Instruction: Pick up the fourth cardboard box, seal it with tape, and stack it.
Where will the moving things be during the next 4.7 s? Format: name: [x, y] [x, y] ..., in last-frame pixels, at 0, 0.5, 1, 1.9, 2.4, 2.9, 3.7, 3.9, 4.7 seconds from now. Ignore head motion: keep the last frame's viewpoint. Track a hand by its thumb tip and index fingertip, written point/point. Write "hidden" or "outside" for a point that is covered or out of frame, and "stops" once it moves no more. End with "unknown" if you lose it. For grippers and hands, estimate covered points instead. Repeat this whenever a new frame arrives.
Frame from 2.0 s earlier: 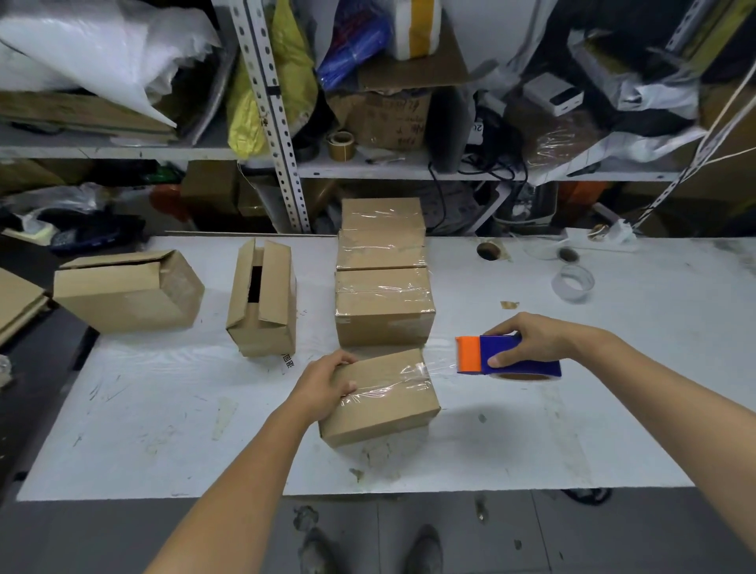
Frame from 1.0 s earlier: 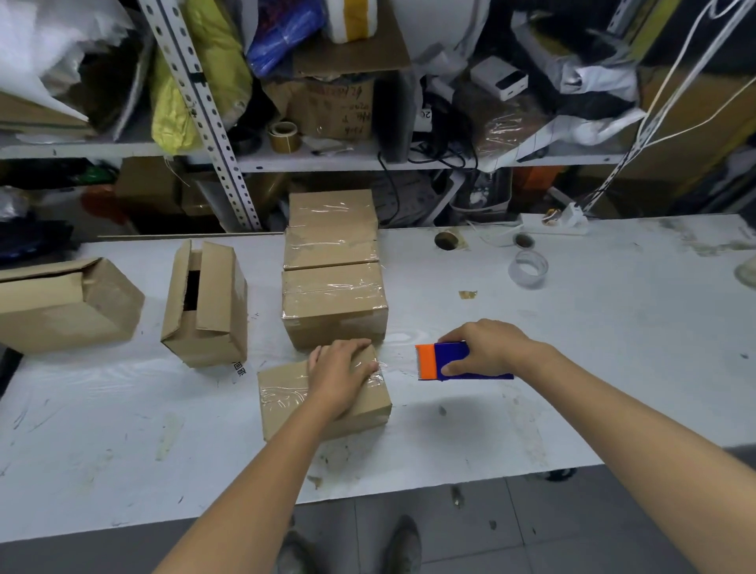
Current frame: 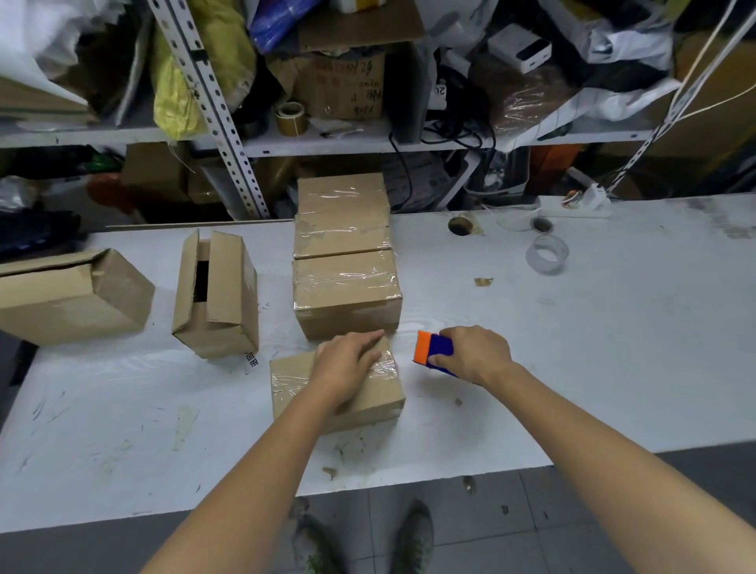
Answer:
small taped cardboard box: [337, 388] [338, 390] [339, 390] [337, 390] [344, 402] [354, 403] stops
orange and blue tape dispenser: [449, 354] [452, 365] [447, 366] [433, 373] [413, 367] [407, 373] [367, 343] [378, 338] [443, 328]
left hand: [377, 344]/[377, 325] [370, 343]/[366, 325] [370, 364]/[360, 339] [319, 378]/[317, 357] [331, 402]/[321, 384] [324, 375]/[310, 356] [330, 311]/[334, 300] [312, 309]/[314, 299] [295, 334]/[291, 317]
right hand: [433, 356]/[444, 341] [433, 359]/[443, 336] [428, 358]/[440, 329] [413, 361]/[427, 330] [392, 356]/[407, 323] [389, 371]/[398, 322] [353, 341]/[346, 292] [360, 339]/[359, 298] [419, 332]/[428, 305]

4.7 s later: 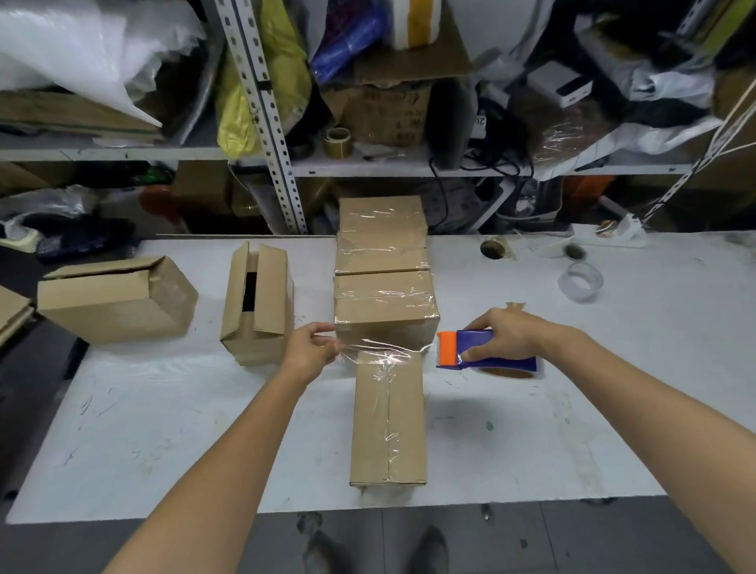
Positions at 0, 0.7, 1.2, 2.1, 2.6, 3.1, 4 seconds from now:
small taped cardboard box: [389, 418] [381, 420] [380, 421] [377, 421] [369, 432] [372, 374] [349, 353]
orange and blue tape dispenser: [486, 352] [468, 369] [515, 386] [468, 389] [460, 408] [464, 439] [464, 439]
left hand: [336, 348]/[332, 331] [357, 349]/[359, 366] [375, 363]/[372, 355] [369, 364]/[369, 359] [354, 369]/[357, 364] [344, 305]/[334, 280] [325, 258]/[324, 235]
right hand: [460, 354]/[466, 327] [447, 371]/[450, 347] [494, 388]/[491, 365] [456, 389]/[465, 366] [457, 378]/[462, 355] [380, 296]/[385, 274] [350, 282]/[349, 251]

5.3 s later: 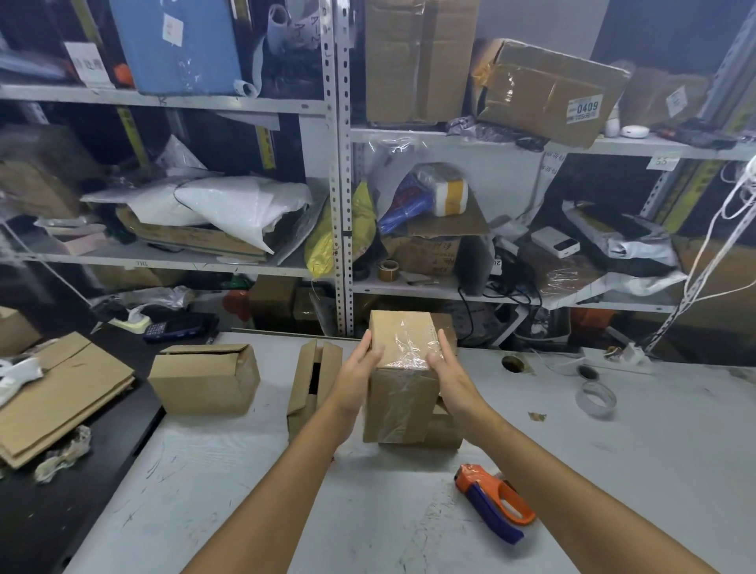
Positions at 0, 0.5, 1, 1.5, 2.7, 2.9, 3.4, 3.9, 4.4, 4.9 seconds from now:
small taped cardboard box: [402, 378] [398, 387] [402, 387] [399, 392] [393, 400] [384, 421] [432, 412] [413, 452] [409, 489] [406, 508]
left hand: [388, 345]/[375, 329] [400, 357]/[370, 335] [403, 365]/[374, 336] [399, 368]/[375, 344] [407, 361]/[384, 337] [393, 352]/[394, 355] [396, 415]/[387, 400] [376, 446]/[375, 433] [369, 454]/[346, 435] [388, 496]/[389, 475]
right hand: [428, 344]/[440, 325] [420, 357]/[438, 338] [414, 358]/[436, 332] [401, 375]/[428, 342] [427, 349]/[443, 326] [408, 376]/[407, 346] [494, 395]/[481, 396] [458, 429]/[478, 397] [436, 471]/[426, 471] [423, 498]/[421, 487]

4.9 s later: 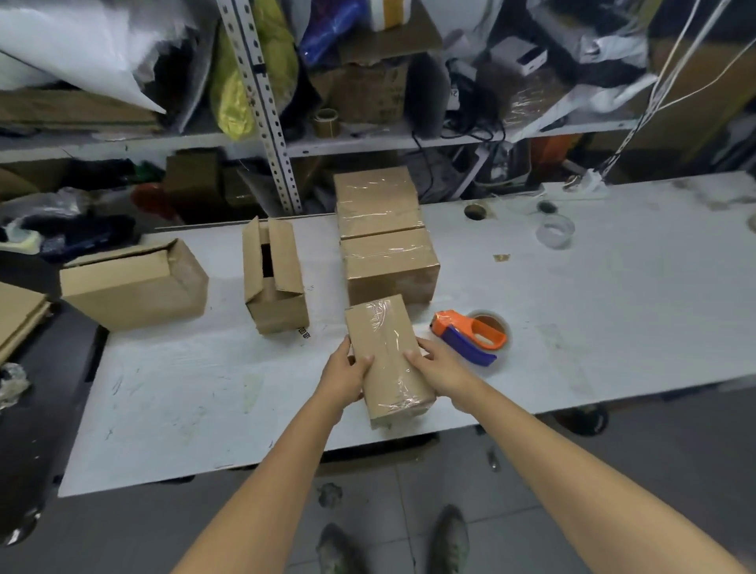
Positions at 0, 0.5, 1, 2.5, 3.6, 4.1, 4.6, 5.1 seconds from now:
small taped cardboard box: [389, 360] [382, 371] [382, 370] [386, 371] [386, 371] [377, 374] [386, 367] [389, 367]
orange and blue tape dispenser: [469, 336] [469, 336] [469, 330] [416, 306] [442, 297] [455, 302] [439, 311] [454, 323]
left hand: [369, 353]/[367, 335] [369, 361]/[370, 340] [369, 359]/[371, 338] [344, 300]/[348, 298] [344, 318]/[335, 306] [356, 325]/[352, 319] [361, 323]/[362, 318] [367, 320]/[359, 314]
right hand: [404, 347]/[400, 339] [408, 350]/[406, 342] [459, 349]/[461, 311] [401, 318]/[395, 283] [426, 309]/[426, 285] [442, 313]/[438, 290] [428, 319]/[428, 298] [453, 330]/[449, 305]

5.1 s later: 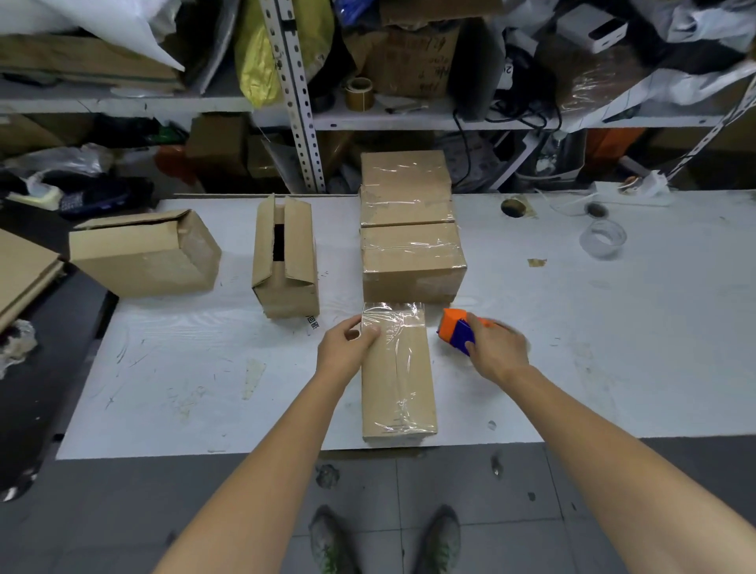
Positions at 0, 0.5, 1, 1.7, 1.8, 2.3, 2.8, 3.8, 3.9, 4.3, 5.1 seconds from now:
small taped cardboard box: [397, 374] [391, 370] [388, 292] [372, 262] [372, 263] [372, 268] [399, 266] [383, 280] [377, 280] [387, 296] [377, 290]
orange and blue tape dispenser: [475, 335] [468, 358] stops
left hand: [378, 322]/[371, 314] [369, 319]/[364, 301] [381, 209]/[330, 178] [370, 200]/[319, 171] [365, 203]/[320, 176] [362, 213]/[324, 185] [366, 191]/[378, 178] [389, 223]/[342, 189] [379, 226]/[334, 188] [359, 222]/[345, 201] [341, 286]/[309, 273]
right hand: [472, 341]/[471, 313] [431, 308]/[440, 296] [397, 224]/[426, 175] [402, 205]/[435, 167] [415, 194]/[431, 169] [427, 193]/[435, 175] [448, 203]/[435, 183] [425, 220]/[435, 194] [414, 221]/[431, 197] [414, 230]/[418, 205] [440, 248]/[443, 231]

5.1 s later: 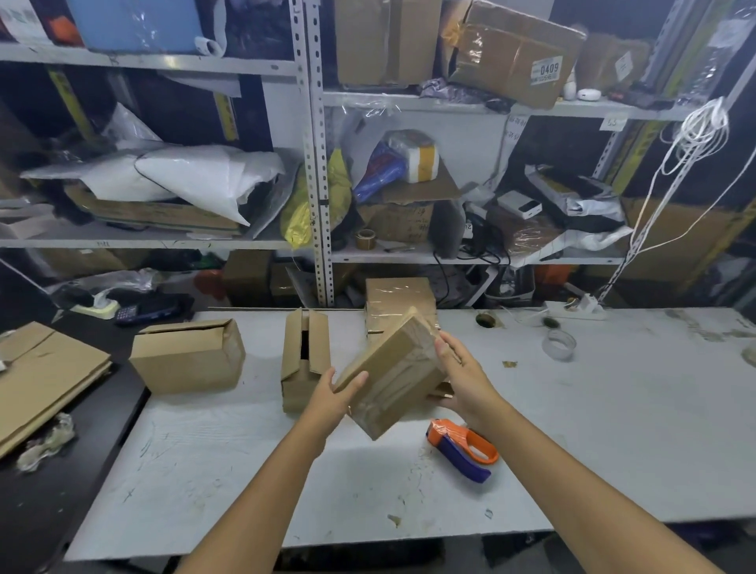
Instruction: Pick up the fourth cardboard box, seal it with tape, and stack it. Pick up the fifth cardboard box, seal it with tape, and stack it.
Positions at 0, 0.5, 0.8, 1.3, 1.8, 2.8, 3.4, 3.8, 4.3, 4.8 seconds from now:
small taped cardboard box: [391, 373] [396, 376] [433, 360] [499, 315] [501, 305] [481, 310] stops
left hand: [367, 368]/[337, 364] [366, 356]/[339, 334] [389, 339]/[382, 334] [469, 297]/[464, 294] [484, 293]/[475, 298] [470, 297]/[454, 302] [451, 291]/[442, 290] [351, 314]/[341, 311] [269, 358]/[264, 352] [300, 329]/[296, 311]
right hand: [434, 341]/[435, 331] [429, 353]/[443, 334] [474, 347]/[479, 342] [531, 303]/[535, 297] [524, 293]/[524, 290] [497, 295]/[500, 296] [495, 290]/[495, 282] [422, 304]/[420, 294] [315, 345]/[327, 337] [304, 357]/[325, 346]

